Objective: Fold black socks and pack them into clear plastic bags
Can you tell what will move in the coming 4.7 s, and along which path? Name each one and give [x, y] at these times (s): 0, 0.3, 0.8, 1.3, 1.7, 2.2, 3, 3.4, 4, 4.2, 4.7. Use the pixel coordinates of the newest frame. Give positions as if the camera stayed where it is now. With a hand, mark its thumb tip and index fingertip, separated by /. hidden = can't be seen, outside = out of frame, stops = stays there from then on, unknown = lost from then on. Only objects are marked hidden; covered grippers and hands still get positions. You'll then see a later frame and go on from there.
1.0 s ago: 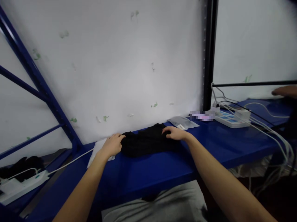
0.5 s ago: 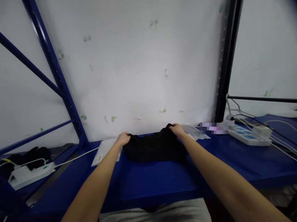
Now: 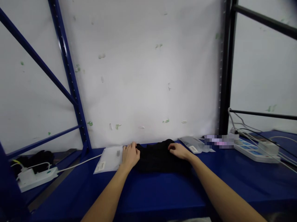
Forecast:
left hand: [135, 150]/[137, 147] [134, 153]/[136, 150] [140, 154]/[139, 154] [139, 153]/[138, 154] [136, 152]/[134, 149] [137, 150]/[133, 140] [147, 160]/[144, 155] [147, 160]/[143, 155] [138, 152]/[138, 145] [139, 154]/[138, 147] [140, 155]/[138, 150]

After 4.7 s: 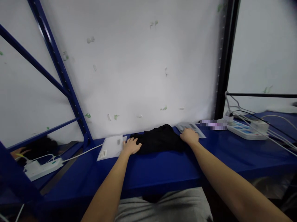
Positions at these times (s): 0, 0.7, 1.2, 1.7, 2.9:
clear plastic bag with label: [191, 129] [175, 122] [140, 135] [146, 145] [147, 153]
left hand: [139, 143]/[137, 139] [144, 142]/[145, 139] [137, 133]/[138, 131] [141, 135]/[144, 138] [144, 137]/[144, 136]
right hand: [181, 133]/[183, 130] [172, 128]/[170, 122] [151, 146]/[146, 139] [159, 133]/[157, 133] [158, 138]/[161, 142]

